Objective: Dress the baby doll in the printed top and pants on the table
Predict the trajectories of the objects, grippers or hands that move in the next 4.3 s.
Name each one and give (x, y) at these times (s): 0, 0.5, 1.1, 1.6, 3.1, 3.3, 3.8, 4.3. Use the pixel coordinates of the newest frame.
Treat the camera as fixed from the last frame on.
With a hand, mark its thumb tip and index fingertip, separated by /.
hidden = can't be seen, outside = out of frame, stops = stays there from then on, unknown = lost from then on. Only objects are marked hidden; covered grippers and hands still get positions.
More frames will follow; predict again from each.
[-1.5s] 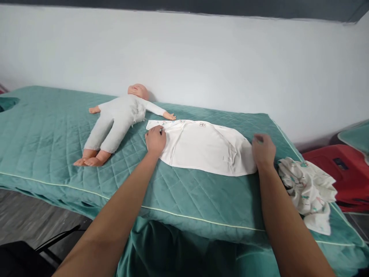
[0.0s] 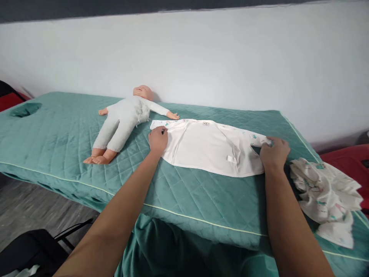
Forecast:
printed baby top: (209, 148) (203, 147) stops
left hand: (164, 131)/(167, 129) (178, 134)/(183, 133) (181, 132)/(181, 125) (182, 129)/(178, 123) (177, 132)/(180, 129) (174, 129)/(178, 126) (170, 126)/(172, 123) (176, 129)/(176, 124)
right hand: (267, 144)/(265, 138) (224, 146)/(219, 140) (213, 150)/(213, 141) (212, 149)/(213, 139) (209, 137)/(222, 126) stops

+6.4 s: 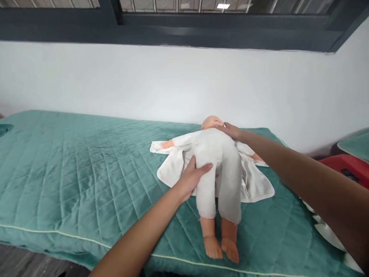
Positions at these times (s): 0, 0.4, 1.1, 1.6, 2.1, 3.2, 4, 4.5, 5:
baby doll: (216, 150) (216, 152) (220, 156) (225, 155) (225, 154) (223, 153) (221, 153) (215, 157) (217, 153)
printed baby top: (245, 174) (244, 175) (192, 170) (193, 170) (193, 171) (195, 168) (240, 178) (213, 165) (208, 164)
left hand: (214, 163)/(208, 154) (193, 159)/(196, 157) (176, 148)/(177, 148) (172, 149)/(172, 146) (179, 148)/(180, 151) (183, 150)/(182, 150) (204, 132)/(204, 135) (228, 143)/(227, 141) (211, 136)/(205, 133)
right hand: (213, 124)/(218, 125) (213, 120)/(220, 114) (184, 145)/(187, 140) (187, 149)/(195, 146) (186, 148)/(193, 145) (238, 140)/(234, 137) (239, 145)/(232, 140) (226, 149)/(225, 141) (225, 150)/(225, 142)

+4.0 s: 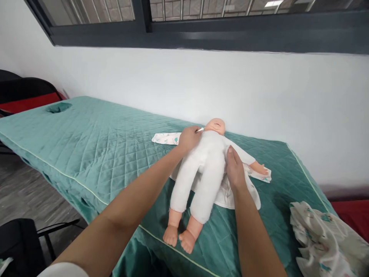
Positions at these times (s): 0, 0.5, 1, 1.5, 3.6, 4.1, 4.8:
baby doll: (209, 152) (203, 154) (205, 151) (204, 154) (198, 152) (198, 156) (198, 156)
printed baby top: (222, 181) (193, 159) (193, 159) (193, 160) hidden (201, 155) (200, 153)
left hand: (200, 130)/(202, 134) (216, 143)/(218, 142) (206, 135)/(202, 132) (217, 135)/(215, 137) (232, 155)/(231, 152) (224, 137)/(224, 137) (191, 138)/(195, 136)
right hand: (230, 148)/(229, 145) (216, 150)/(223, 145) stops

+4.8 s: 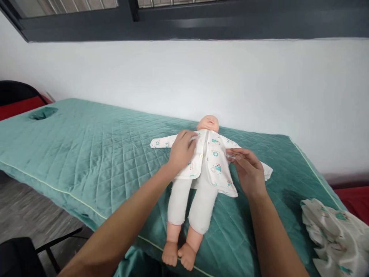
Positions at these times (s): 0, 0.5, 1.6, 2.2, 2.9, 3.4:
left hand: (194, 140)/(198, 138) (174, 180)/(178, 173) (170, 181)/(172, 185) (170, 179)/(170, 186) (163, 177)/(155, 189) (164, 168)/(167, 176)
right hand: (235, 154)/(233, 150) (223, 178)/(228, 164) (230, 194)/(232, 182) (210, 176)/(207, 160) (235, 159)/(233, 162) (227, 163)/(233, 153)

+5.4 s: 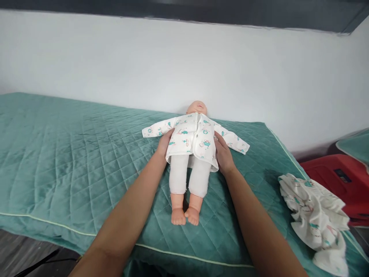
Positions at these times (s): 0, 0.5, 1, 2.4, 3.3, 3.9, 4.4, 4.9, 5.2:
printed baby pants: (316, 215) (316, 215) (316, 215) (316, 215) (316, 215) (316, 215) (320, 230) (257, 248) outside
left hand: (177, 128)/(181, 126) (181, 128)/(184, 125) (177, 129)/(172, 125) (164, 148)/(166, 153) (158, 154)/(156, 147) (151, 152)/(149, 148) (155, 168)/(158, 165) (184, 212)/(190, 213) (201, 231)/(208, 217)
right hand: (212, 137)/(212, 130) (214, 136)/(213, 130) (217, 138)/(220, 132) (228, 165)/(232, 163) (228, 171)/(229, 162) (257, 185)/(257, 177) (290, 205)/(308, 210) (267, 237)/(275, 233) (260, 248)/(257, 241)

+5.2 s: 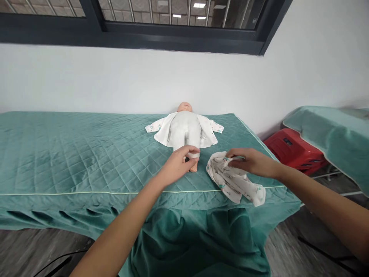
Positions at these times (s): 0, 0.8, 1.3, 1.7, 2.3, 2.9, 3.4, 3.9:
printed baby pants: (233, 179) (186, 151) (182, 155) (187, 155) (186, 154) (183, 167) (188, 175) (188, 163)
left hand: (198, 157)/(200, 153) (195, 132)/(190, 132) (196, 122)/(191, 117) (194, 136)/(195, 131) (191, 136)/(193, 133) (199, 150)/(197, 151) (199, 161)/(197, 161) (195, 162)/(203, 151)
right hand: (227, 163)/(227, 163) (202, 97)/(202, 110) (187, 130)/(187, 130) (194, 129)/(189, 129) (192, 126)/(189, 129) (196, 157)/(193, 156) (196, 168)/(195, 160) (205, 153)/(205, 150)

